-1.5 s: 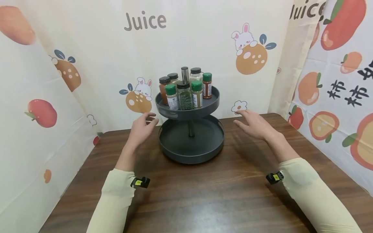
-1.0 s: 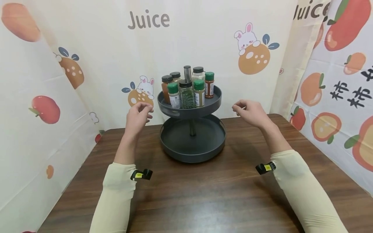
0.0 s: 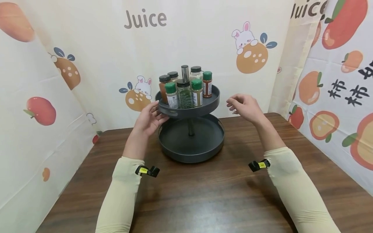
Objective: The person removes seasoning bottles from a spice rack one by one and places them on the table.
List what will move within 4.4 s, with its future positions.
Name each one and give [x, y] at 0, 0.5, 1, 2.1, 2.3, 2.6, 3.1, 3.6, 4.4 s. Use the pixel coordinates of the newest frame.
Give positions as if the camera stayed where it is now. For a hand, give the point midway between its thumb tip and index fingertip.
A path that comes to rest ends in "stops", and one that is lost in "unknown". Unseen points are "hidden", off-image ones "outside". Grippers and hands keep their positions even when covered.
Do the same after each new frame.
green-capped bottle of tan seasoning: [197, 93] [197, 93] [197, 93] [197, 93] [197, 93] [197, 93] [197, 92] [200, 82] [199, 90]
right hand: [228, 100] [228, 99] [228, 91] [197, 83] [194, 84] [192, 86] [193, 88] [197, 76] [195, 83]

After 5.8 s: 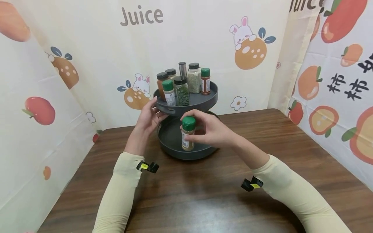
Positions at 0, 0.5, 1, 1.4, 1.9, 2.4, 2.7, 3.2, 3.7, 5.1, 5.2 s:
green-capped bottle of tan seasoning: [188, 133] [180, 145] [177, 155] [177, 158] [177, 161] [177, 163] stops
right hand: [184, 129] [175, 142] [172, 154] [172, 157] [173, 160] [173, 163] [172, 162] [174, 155] [183, 136] [191, 88] [190, 88]

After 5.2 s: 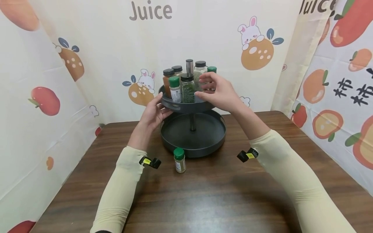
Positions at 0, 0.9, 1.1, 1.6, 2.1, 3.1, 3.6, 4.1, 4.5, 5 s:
black-capped jar of dark green herbs: [188, 89] [188, 89] [187, 89] [187, 89] [187, 88] [187, 88] [188, 86] [191, 80] [189, 79] [191, 87]
right hand: [197, 85] [189, 82] [189, 82] [188, 81] [186, 80] [182, 88] [184, 84] [186, 78] [184, 77] [185, 85]

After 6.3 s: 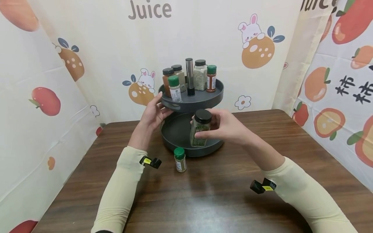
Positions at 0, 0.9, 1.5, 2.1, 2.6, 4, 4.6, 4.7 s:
black-capped jar of dark green herbs: [200, 128] [198, 149] [196, 157] [196, 160] stops
right hand: [195, 128] [193, 150] [191, 157] [191, 161] [191, 162] [200, 133] [202, 102] [201, 100]

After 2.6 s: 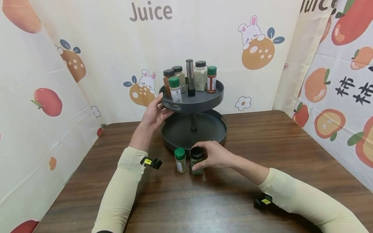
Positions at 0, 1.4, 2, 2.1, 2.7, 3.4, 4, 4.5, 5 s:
right hand: [192, 162] [200, 133] [202, 103] [201, 100] [188, 86] [173, 88] [171, 91] [172, 93] [171, 88]

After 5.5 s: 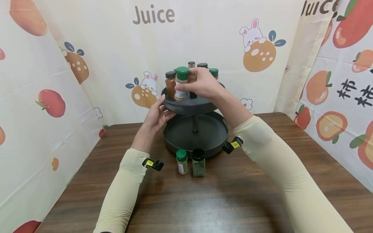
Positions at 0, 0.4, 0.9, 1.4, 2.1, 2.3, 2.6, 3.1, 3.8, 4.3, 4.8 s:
green-capped bottle of pale seasoning with white label: [181, 83] [188, 86] [201, 97] [206, 107] [211, 120] [212, 127] [215, 138] [216, 150] [215, 156] [215, 159] [215, 160]
left hand: [166, 94] [166, 94] [165, 94] [165, 94] [166, 94] [166, 94] [166, 94] [166, 94] [166, 94] [166, 94] [178, 101]
right hand: [176, 81] [183, 83] [196, 95] [202, 105] [207, 120] [208, 127] [211, 138] [212, 152] [213, 159] [211, 162] [212, 162]

